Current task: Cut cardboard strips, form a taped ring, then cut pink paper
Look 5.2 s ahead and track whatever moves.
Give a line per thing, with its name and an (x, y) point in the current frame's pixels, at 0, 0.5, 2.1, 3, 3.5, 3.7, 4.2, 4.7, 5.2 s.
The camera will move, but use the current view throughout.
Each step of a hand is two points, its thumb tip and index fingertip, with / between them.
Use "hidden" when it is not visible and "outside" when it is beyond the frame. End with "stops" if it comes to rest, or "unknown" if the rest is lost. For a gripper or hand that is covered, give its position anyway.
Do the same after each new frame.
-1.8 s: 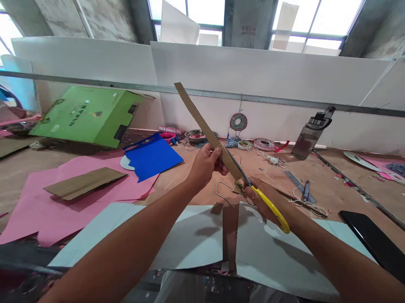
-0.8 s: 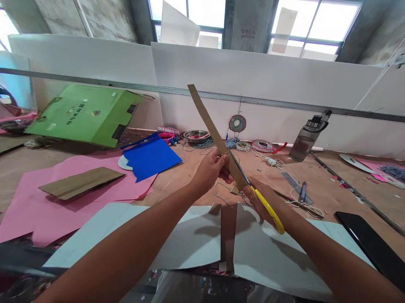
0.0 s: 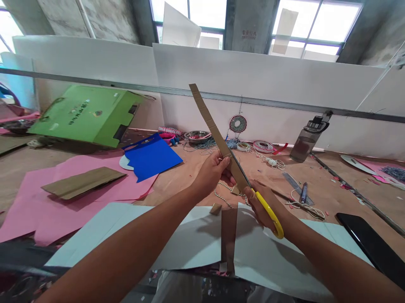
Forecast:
long brown cardboard strip: (218, 139) (217, 143) (225, 157) (224, 153) (224, 153) (224, 153) (228, 160) (232, 162) (234, 167)
scissors with yellow and red handles: (253, 190) (252, 191) (258, 185) (255, 189) (254, 191) (255, 193) (256, 196) (257, 194) (257, 198)
left hand: (235, 158)/(229, 161) (228, 151)/(224, 157) (227, 151)/(224, 157) (231, 154)/(225, 159) (232, 154)/(227, 159) (232, 154)/(228, 159) (235, 156)/(230, 161) (240, 160)/(235, 165) (231, 152)/(228, 159)
right hand: (243, 187)/(242, 196) (240, 190)/(242, 198) (250, 194)/(256, 208) unknown

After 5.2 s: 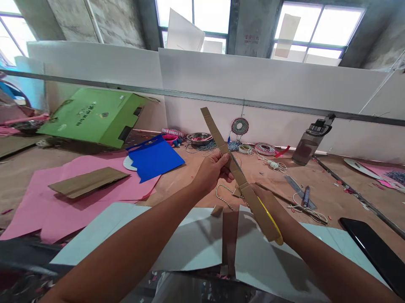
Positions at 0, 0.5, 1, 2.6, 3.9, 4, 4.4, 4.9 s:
long brown cardboard strip: (235, 169) (237, 171) (241, 177) (252, 198) (256, 206) (255, 208) (259, 212) (259, 217)
left hand: (233, 154)/(230, 161) (235, 157)/(231, 164) (234, 156)/(232, 164) (239, 159)/(237, 168) (229, 152)/(228, 161) (227, 151)/(225, 159) (235, 156)/(233, 164) (229, 152)/(228, 162)

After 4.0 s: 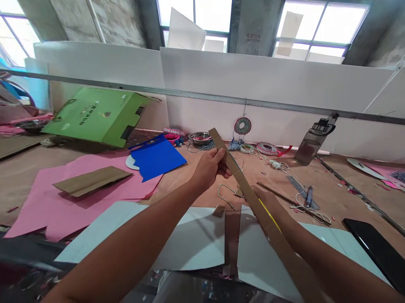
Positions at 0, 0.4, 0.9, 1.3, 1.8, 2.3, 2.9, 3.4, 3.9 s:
long brown cardboard strip: (258, 208) (262, 212) (261, 217) (266, 220) (270, 225) (272, 225) (275, 231) (273, 229) (314, 136)
scissors with yellow and red handles: (260, 200) (261, 198) (259, 198) (261, 197) (261, 197) (261, 197) (261, 197) (262, 196) (270, 180)
left hand: (230, 150)/(228, 159) (237, 156)/(235, 164) (232, 152)/(230, 161) (237, 156)/(236, 166) (236, 154)/(234, 162) (236, 156)/(234, 164) (239, 156)/(236, 164) (244, 161)/(241, 169) (224, 155)/(225, 156)
right hand: (246, 203)/(239, 197) (250, 200)/(245, 200) (250, 200)/(244, 198) (250, 199)/(243, 197) (248, 200)/(243, 195) (249, 201)/(244, 199) (249, 201)/(242, 193) (250, 196)/(243, 194) (255, 179)/(255, 175)

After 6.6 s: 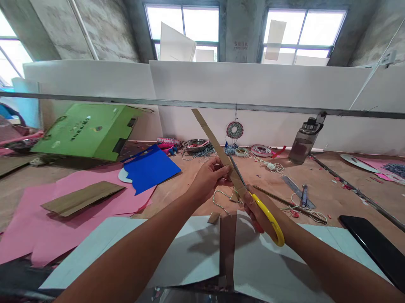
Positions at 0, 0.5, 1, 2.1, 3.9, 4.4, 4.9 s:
long brown cardboard strip: (220, 151) (221, 153) (217, 155) (215, 150) (224, 157) (225, 156) (235, 170)
left hand: (235, 168)/(227, 168) (234, 170)/(227, 168) (229, 165)/(226, 168) (233, 165)/(228, 168) (234, 168)/(233, 172) (237, 169)/(235, 174) (245, 180)/(244, 185)

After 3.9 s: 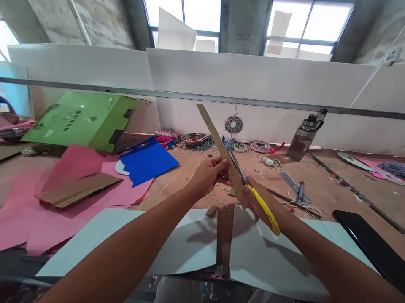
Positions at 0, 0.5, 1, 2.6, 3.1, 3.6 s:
long brown cardboard strip: (223, 151) (224, 150) (234, 164) (248, 212) (249, 206) (293, 187)
scissors with yellow and red handles: (250, 189) (249, 189) (255, 187) hidden hidden (272, 175)
left hand: (233, 162)/(232, 166) (236, 164)/(234, 169) (244, 175)/(243, 180) (233, 161)/(228, 162) (234, 161)/(229, 165) (231, 164)/(230, 163)

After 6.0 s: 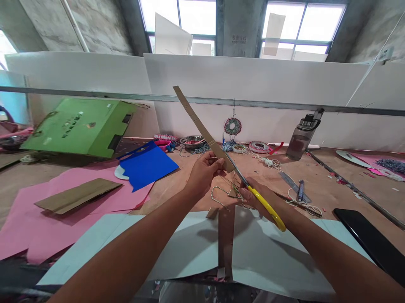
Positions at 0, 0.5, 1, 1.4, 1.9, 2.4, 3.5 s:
long brown cardboard strip: (204, 132) (204, 131) (204, 132) (203, 135) (209, 134) (209, 139) (213, 143)
left hand: (227, 161)/(223, 158) (228, 162)/(222, 159) (228, 162)/(222, 159) (221, 155)/(219, 159) (231, 162)/(225, 166) (227, 158)/(223, 164) (229, 160)/(226, 164)

